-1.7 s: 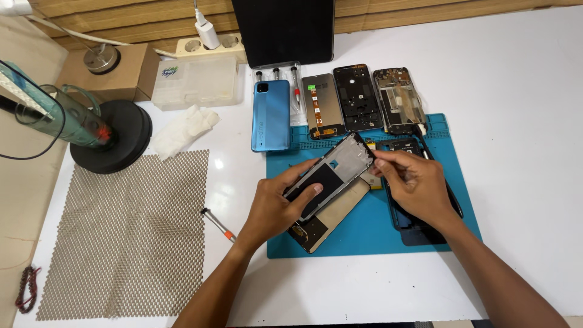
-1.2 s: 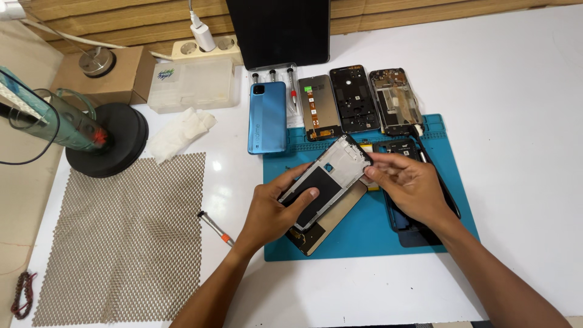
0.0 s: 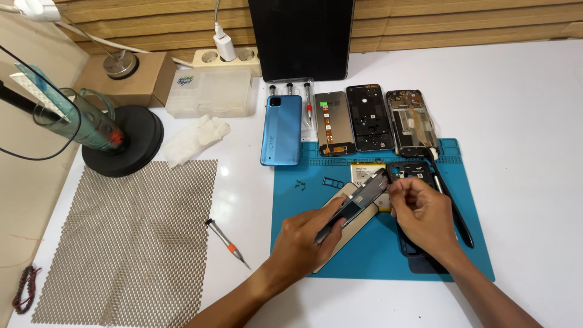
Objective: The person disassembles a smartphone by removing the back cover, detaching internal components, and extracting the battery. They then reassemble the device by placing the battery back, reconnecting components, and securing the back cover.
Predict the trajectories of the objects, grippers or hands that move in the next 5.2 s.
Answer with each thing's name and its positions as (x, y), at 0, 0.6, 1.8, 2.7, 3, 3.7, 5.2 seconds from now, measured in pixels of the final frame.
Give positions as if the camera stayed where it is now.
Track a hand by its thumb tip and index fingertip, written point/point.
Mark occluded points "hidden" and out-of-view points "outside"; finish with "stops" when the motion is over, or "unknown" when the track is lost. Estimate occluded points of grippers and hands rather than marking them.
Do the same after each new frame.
right hand: (391, 189)/(386, 193) (393, 196)/(394, 198) (392, 192)/(385, 180) (394, 190)/(386, 187) (395, 188)/(387, 185) (396, 190)/(387, 186) (390, 194)/(389, 181)

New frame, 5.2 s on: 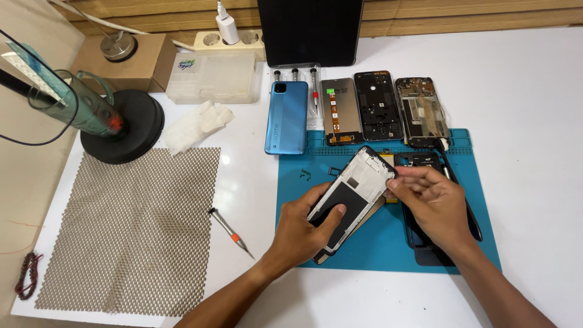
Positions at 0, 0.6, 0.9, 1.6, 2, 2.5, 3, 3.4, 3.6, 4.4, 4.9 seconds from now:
right hand: (396, 185)/(395, 171) (398, 178)/(396, 178) (397, 184)/(405, 188) (414, 170)/(416, 174) (400, 183)/(393, 174) (402, 178)/(398, 176) (402, 180)/(397, 176) (407, 177)/(399, 175) (407, 177)/(399, 171) (406, 178)/(398, 170) (402, 178)/(392, 172)

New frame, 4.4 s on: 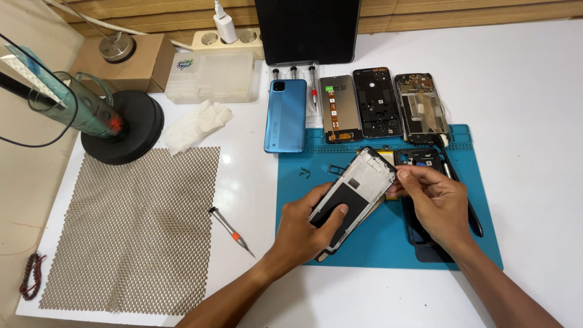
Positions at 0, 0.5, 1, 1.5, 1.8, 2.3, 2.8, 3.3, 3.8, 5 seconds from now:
silver and black phone midframe: (353, 196) (354, 199) (353, 199) (353, 202) (357, 203) (358, 204) (356, 203) (349, 201) (357, 207) (348, 204)
right hand: (404, 175)/(397, 168) (400, 176)/(391, 170) (401, 171)/(392, 176) (403, 176)/(391, 172) (406, 165)/(391, 175) (398, 174)/(394, 184) (400, 174)/(396, 185) (399, 179)/(389, 172) (400, 167)/(396, 189) (389, 183)/(383, 187)

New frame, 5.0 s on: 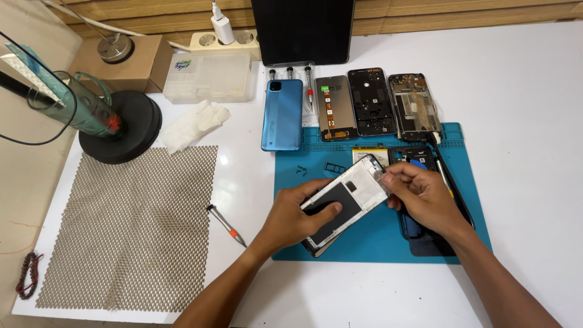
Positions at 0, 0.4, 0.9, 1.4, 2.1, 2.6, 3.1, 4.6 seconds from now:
silver and black phone midframe: (344, 200) (340, 194) (337, 190) (328, 188) (326, 193) stops
black toothbrush: (453, 183) (451, 179) (450, 174) (407, 167) (391, 167) (424, 222) (447, 264) (447, 241)
left hand: (339, 207)/(338, 184) (327, 194)/(328, 175) (323, 190)/(323, 171) (312, 189)/(314, 170) (305, 193)/(309, 173) (308, 194)/(310, 173) stops
right hand: (385, 179)/(379, 183) (409, 160)/(408, 156) (447, 159)/(442, 149) (422, 159)/(410, 146) (400, 178)/(387, 154) (401, 179)/(398, 170) (419, 279)/(416, 251) (414, 224)/(420, 209)

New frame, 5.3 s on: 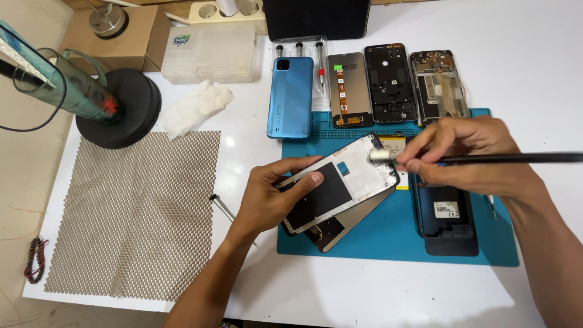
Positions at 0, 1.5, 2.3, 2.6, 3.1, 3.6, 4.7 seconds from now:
silver and black phone midframe: (336, 183) (336, 193) (332, 173) (337, 166) stops
black toothbrush: (483, 159) (473, 148) (471, 168) (443, 193) (435, 196) (422, 211) (426, 216)
left hand: (319, 179)/(322, 161) (320, 186)/(325, 171) (310, 166)/(315, 153) (314, 163)/(318, 151) stops
right hand: (419, 165)/(429, 161) (419, 151)/(435, 153) (426, 155)/(444, 159) (405, 173)/(422, 175) (399, 176)/(411, 185) (383, 199)/(390, 202) (386, 206)/(393, 209)

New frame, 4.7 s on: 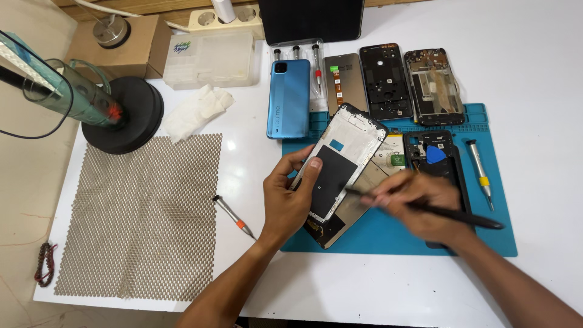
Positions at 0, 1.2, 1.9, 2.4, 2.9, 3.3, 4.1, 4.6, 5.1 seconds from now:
silver and black phone midframe: (339, 162) (333, 156) (311, 142) (311, 145) (313, 147) (313, 144) (315, 144) (320, 146) (306, 144)
black toothbrush: (424, 208) (413, 211) (431, 208) (421, 212) (416, 214) (419, 216) (406, 219) (403, 218) (425, 225)
left hand: (316, 163)/(319, 151) (313, 161)/(311, 141) (309, 160)/(300, 147) (310, 160)/(299, 150) (312, 162)/(300, 150) (315, 166)/(301, 149) (317, 165)/(302, 148) (322, 167)/(309, 152) (308, 160)/(295, 153)
right hand: (385, 200)/(392, 202) (376, 204)/(388, 206) (394, 197)/(408, 199) (383, 197)/(393, 206) (377, 199)/(385, 204) (377, 202)/(385, 206) (367, 212)/(380, 220) (366, 214)/(377, 221) (380, 223)/(391, 221)

